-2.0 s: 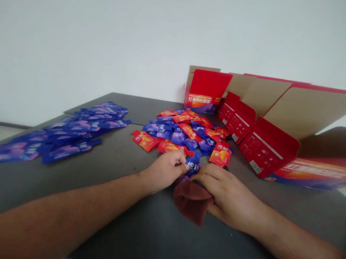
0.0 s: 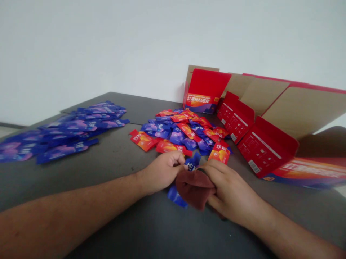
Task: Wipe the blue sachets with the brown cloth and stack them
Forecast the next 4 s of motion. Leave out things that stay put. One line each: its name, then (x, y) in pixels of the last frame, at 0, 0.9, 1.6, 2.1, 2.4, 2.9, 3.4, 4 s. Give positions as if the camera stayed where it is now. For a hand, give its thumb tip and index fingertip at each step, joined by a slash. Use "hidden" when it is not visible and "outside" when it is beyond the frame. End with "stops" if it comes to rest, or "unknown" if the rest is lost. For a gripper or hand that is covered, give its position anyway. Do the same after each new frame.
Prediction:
blue sachet: (185, 178) (183, 181) (188, 186) (187, 178) (187, 183) (188, 176) (187, 182) (188, 176)
brown cloth: (197, 188) (199, 182) (200, 179) (195, 196) (198, 183) (195, 195) (199, 183) (196, 192)

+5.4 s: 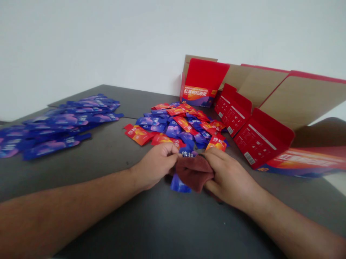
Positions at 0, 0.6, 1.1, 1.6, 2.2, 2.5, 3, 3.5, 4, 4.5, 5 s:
blue sachet: (184, 167) (185, 164) (186, 163) (185, 171) (185, 165) (185, 166) (187, 180) (183, 186) stops
brown cloth: (196, 172) (191, 185) (192, 185) (197, 171) (191, 190) (192, 180) (204, 159) (198, 166) (197, 171) (201, 161) (198, 166)
left hand: (184, 156)/(178, 159) (184, 157)/(178, 160) (184, 158)/(178, 161) (183, 159)/(178, 161) (184, 158)/(178, 161) (184, 158)/(178, 161) (188, 166)/(185, 170) (187, 169)/(184, 171) (189, 169)/(189, 171) (189, 169)/(187, 171) (189, 169)/(191, 170)
right hand: (203, 176)/(197, 170) (200, 182)/(194, 175) (200, 181)/(195, 174) (203, 176)/(200, 170) (200, 184)/(193, 177) (200, 181)/(195, 174) (209, 168)/(211, 165) (206, 170)/(206, 167) stops

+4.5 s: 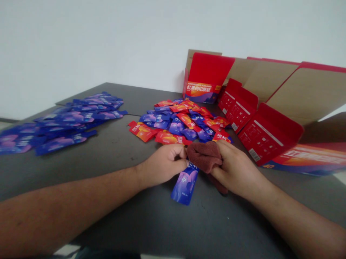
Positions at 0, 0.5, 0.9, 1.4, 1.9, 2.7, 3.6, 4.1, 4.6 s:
blue sachet: (187, 178) (187, 180) (188, 173) (189, 161) (189, 161) (189, 158) (192, 158) (190, 167) (193, 178)
brown cloth: (206, 157) (202, 161) (203, 164) (193, 181) (193, 189) (202, 166) (188, 189) (198, 178) (210, 155)
left hand: (193, 164)/(192, 166) (194, 165)/(196, 165) (193, 158)/(189, 161) (187, 154)/(182, 158) (187, 152)/(182, 157) (186, 148)/(180, 152) (192, 154)/(186, 159) (194, 161)/(187, 162) (195, 161)/(196, 162)
right hand: (210, 166)/(210, 162) (210, 168)/(210, 164) (210, 170)/(209, 167) (200, 178)/(198, 172) (198, 184)/(192, 175) (208, 170)/(205, 164) (193, 185)/(189, 174) (206, 173)/(203, 167) (215, 162)/(218, 160)

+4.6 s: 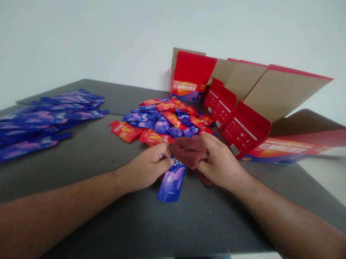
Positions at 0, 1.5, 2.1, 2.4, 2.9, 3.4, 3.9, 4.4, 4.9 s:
blue sachet: (174, 176) (165, 158) (158, 171) (173, 159) (172, 168) (173, 159) stops
brown cloth: (190, 152) (212, 146) (196, 167) (200, 156) (196, 157) (178, 178) (180, 170) (174, 189) (180, 172)
left hand: (176, 159)/(177, 160) (171, 145)/(172, 147) (176, 157)/(177, 173) (172, 146)/(167, 152) (169, 156)/(164, 160) (170, 154)/(165, 158) stops
right hand: (195, 159)/(197, 157) (204, 137)/(200, 130) (187, 170)/(184, 160) (190, 151)/(188, 146) (187, 155)/(183, 148) (186, 172)/(179, 166) (186, 170)/(181, 165) (183, 180)/(173, 175) (186, 171)/(180, 164)

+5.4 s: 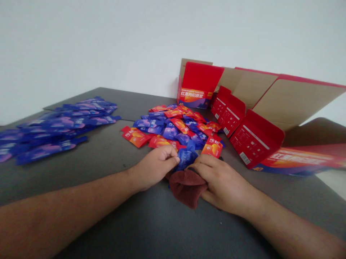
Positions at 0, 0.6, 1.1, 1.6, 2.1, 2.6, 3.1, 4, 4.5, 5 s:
brown cloth: (189, 187) (192, 177) (188, 190) (191, 182) (189, 188) (189, 186) (190, 185) (188, 191) (190, 181) (188, 194)

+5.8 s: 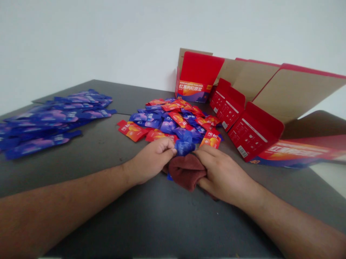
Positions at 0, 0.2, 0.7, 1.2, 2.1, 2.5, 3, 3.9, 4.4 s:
blue sachet: (180, 155) (180, 159) (183, 158) (182, 159) (181, 170) (180, 171) (181, 170) (180, 160) (179, 157)
brown cloth: (189, 170) (188, 168) (183, 184) (182, 185) (194, 160) (193, 163) (194, 158) (187, 177) (192, 164)
left hand: (177, 151)/(173, 155) (178, 152)/(173, 157) (179, 154)/(174, 159) (179, 154)/(175, 159) (181, 162)/(178, 162) (183, 160)/(181, 161) (181, 161)/(177, 162) (179, 156)/(172, 155) (176, 150)/(169, 152)
right hand: (198, 172)/(191, 164) (196, 169)/(189, 160) (190, 176)/(182, 168) (185, 181)/(179, 172) (201, 163)/(197, 158) (202, 162)/(198, 157) (201, 163)/(200, 160) (194, 174)/(188, 168) (195, 171)/(192, 166)

